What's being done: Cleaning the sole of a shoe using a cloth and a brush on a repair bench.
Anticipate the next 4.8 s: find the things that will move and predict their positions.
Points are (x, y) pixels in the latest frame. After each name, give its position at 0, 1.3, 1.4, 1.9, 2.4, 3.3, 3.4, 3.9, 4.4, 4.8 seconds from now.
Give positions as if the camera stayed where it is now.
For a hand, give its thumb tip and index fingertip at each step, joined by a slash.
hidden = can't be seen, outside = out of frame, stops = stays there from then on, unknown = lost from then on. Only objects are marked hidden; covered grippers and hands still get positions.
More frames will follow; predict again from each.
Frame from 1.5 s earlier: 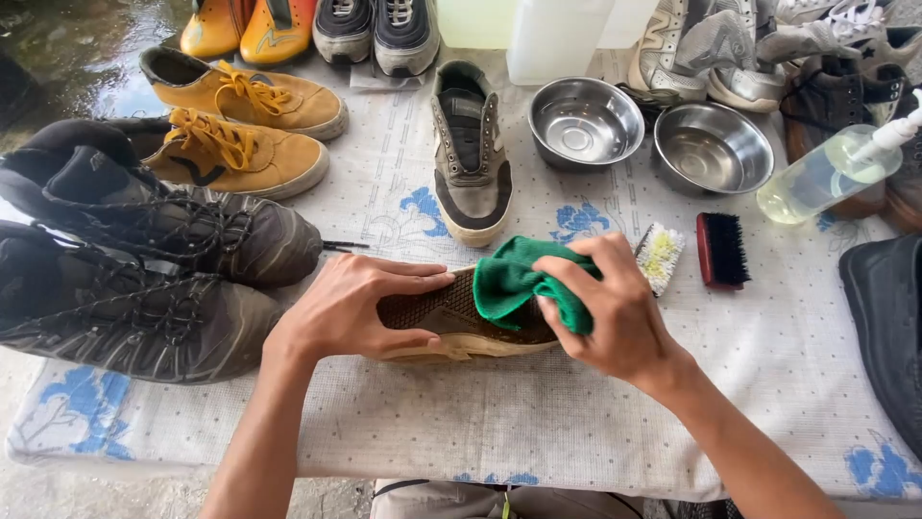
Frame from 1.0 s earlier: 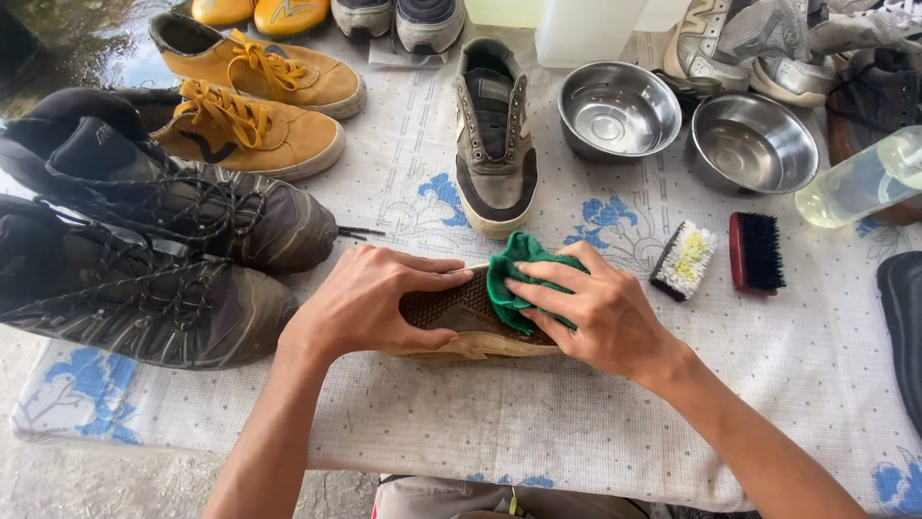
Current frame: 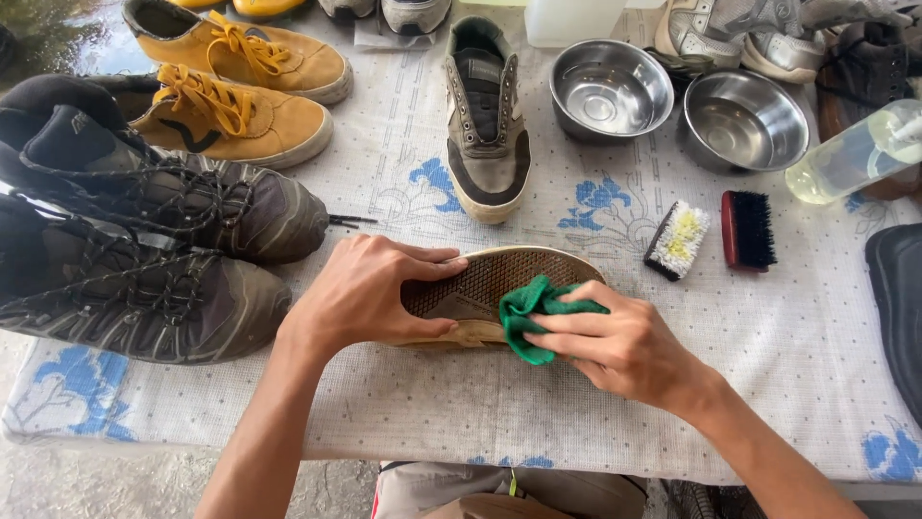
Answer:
green cloth: (545, 317) (564, 259) (599, 267) (548, 274) (593, 270) (597, 303) (545, 300) (621, 295) (627, 320) (531, 279)
right hand: (548, 348)/(536, 344) (559, 286)/(548, 273) (592, 293)/(579, 279) (546, 286)/(518, 268) (588, 270)/(589, 226) (584, 325)/(583, 287) (527, 341)/(510, 302) (602, 310)/(601, 266) (601, 331)/(594, 306) (513, 283)/(501, 250)

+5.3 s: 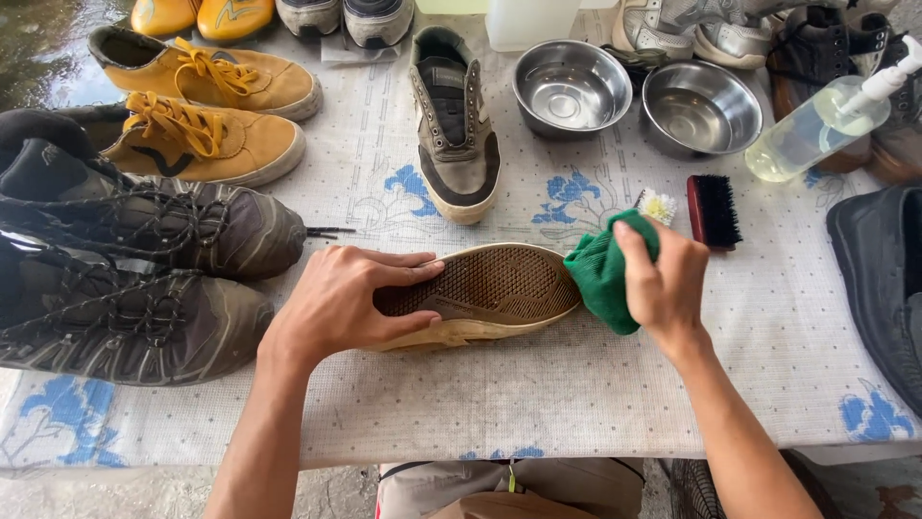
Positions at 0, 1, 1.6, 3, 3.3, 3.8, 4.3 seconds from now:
green cloth: (611, 271) (593, 272) (532, 290) (509, 301) (526, 242) (582, 278) (567, 268)
left hand: (437, 315)/(440, 271) (435, 333)/(441, 273) (434, 332)/(440, 277) (435, 332)/(439, 276) (435, 333)/(441, 276) (437, 332)/(441, 277) (436, 349)/(442, 293)
right hand: (616, 224)/(615, 255) (573, 267)/(576, 221) (512, 347)/(514, 330) (481, 347)/(480, 327) (502, 282)/(496, 224) (561, 304)/(561, 261) (552, 276)/(545, 257)

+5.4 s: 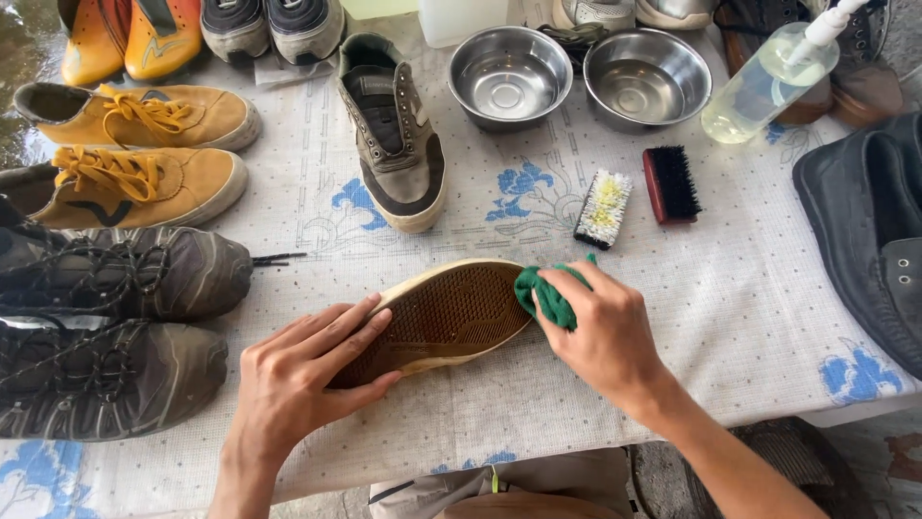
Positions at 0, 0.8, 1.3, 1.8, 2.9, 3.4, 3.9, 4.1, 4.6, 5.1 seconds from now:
green cloth: (555, 294) (527, 358) (486, 378) (541, 330) (471, 368) (480, 362) (604, 315) (558, 312) (507, 344) (558, 280)
left hand: (400, 358)/(389, 311) (394, 358)/(389, 309) (389, 356)/(387, 308) (393, 359)/(389, 306) (387, 362)/(386, 306) (385, 362)/(387, 307) (386, 367)/(387, 305) (383, 378)/(389, 311) (382, 376)/(387, 311) (389, 370)/(387, 312)
right hand: (531, 304)/(540, 275) (514, 358)/(515, 333) (476, 379)/(462, 353) (526, 331)/(535, 308) (468, 362)/(447, 341) (459, 346)/(458, 340) (572, 306)/(592, 276) (538, 323)/(534, 295) (486, 349)/(497, 336) (540, 254)/(555, 230)

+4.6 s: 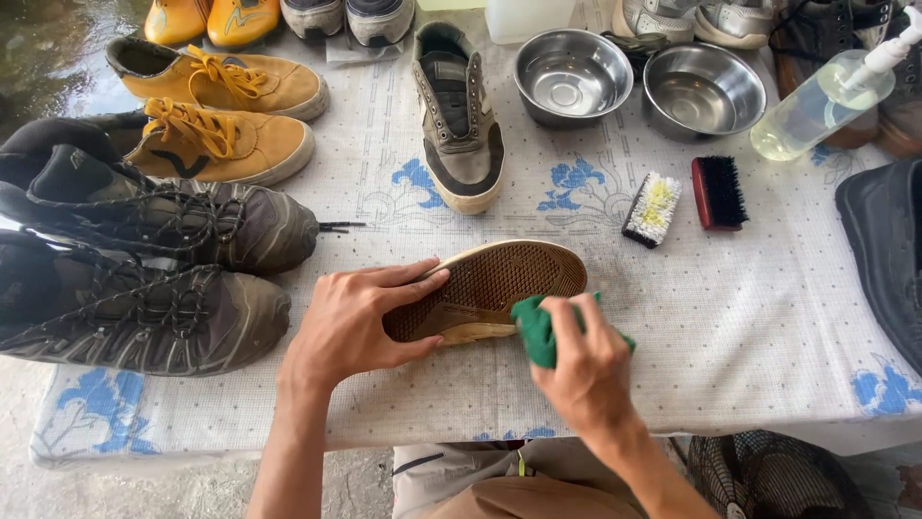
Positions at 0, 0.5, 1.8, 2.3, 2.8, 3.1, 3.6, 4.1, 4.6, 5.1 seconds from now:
sneaker with brown rubber sole: (475, 294) (475, 294) (475, 294) (476, 292) (478, 290) (488, 289) (481, 285) (489, 287) (498, 318) (490, 307)
green cloth: (550, 329) (616, 266) (574, 259) (626, 310) (702, 265) (685, 253) (638, 279) (834, 265) (806, 250) (806, 250)
left hand: (437, 342)/(447, 282) (446, 336)/(447, 282) (445, 332)/(448, 283) (438, 346)/(450, 281) (430, 336)/(450, 260) (432, 317)/(463, 241) (408, 320)/(424, 225) (410, 273)/(465, 211) (423, 281)/(488, 228) (439, 235)/(402, 190)
right hand: (529, 332)/(542, 320) (598, 242)/(615, 221) (539, 270)/(542, 243) (596, 318)/(592, 290) (650, 219)/(643, 219) (629, 214)/(619, 223) (614, 317)/(624, 263) (814, 250)/(837, 215) (657, 235)/(689, 186) (613, 237)/(687, 166)

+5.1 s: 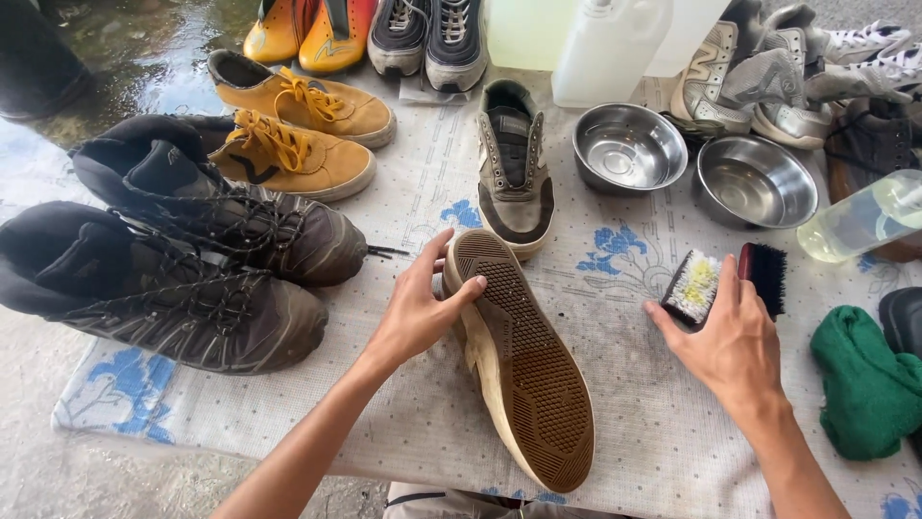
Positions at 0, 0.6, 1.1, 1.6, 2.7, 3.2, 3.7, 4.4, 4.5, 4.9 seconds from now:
sneaker with brown rubber sole: (520, 358) (558, 382) stops
brush with white and yellow bristles: (693, 288) (725, 262) (771, 143) (733, 162) (751, 153) (750, 152) (750, 152) (761, 139) (780, 123) (770, 126)
left hand: (483, 279)/(453, 228) (554, 276)/(554, 240) (545, 273)/(548, 239) (544, 270)/(548, 237) (547, 269)/(554, 236) (547, 271)/(555, 245) (546, 274)/(553, 245) (550, 272)/(554, 237) (547, 274)/(556, 245) (546, 276)/(553, 248)
right hand: (649, 309)/(733, 253) (743, 273)/(779, 241) (751, 146)/(763, 129) (723, 173)/(733, 158) (741, 161)/(749, 143) (742, 164)/(748, 138) (738, 166)/(745, 138) (747, 153)/(757, 127) (769, 137)/(790, 100) (759, 145)/(776, 111)

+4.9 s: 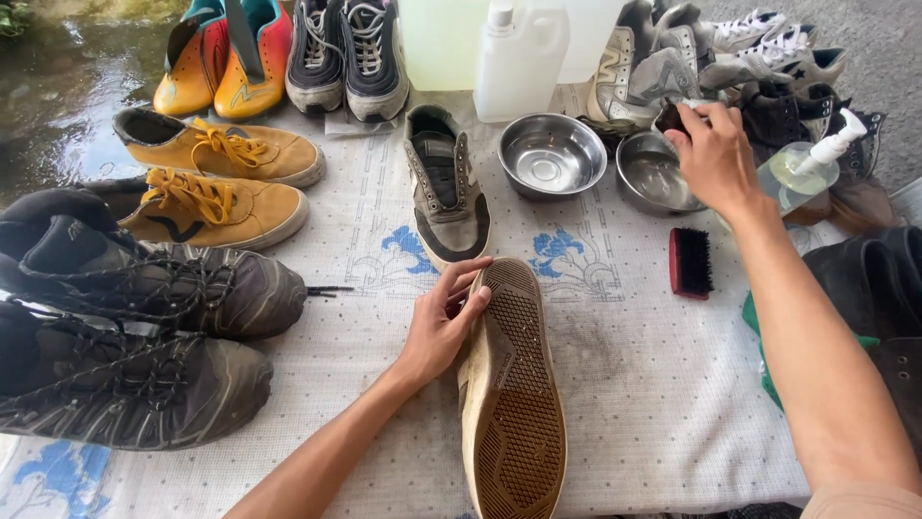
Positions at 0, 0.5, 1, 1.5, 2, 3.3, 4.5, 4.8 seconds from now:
brush with white and yellow bristles: (674, 120) (660, 144) (665, 138) (666, 143) (678, 124) (684, 117) (677, 132) (590, 217)
right hand: (669, 137)/(679, 105) (658, 158)/(660, 129) (664, 146)/(670, 114) (663, 155)/(667, 123) (674, 138)/(683, 107) (680, 133)/(692, 96) (676, 153)/(678, 110) (588, 242)/(581, 193)

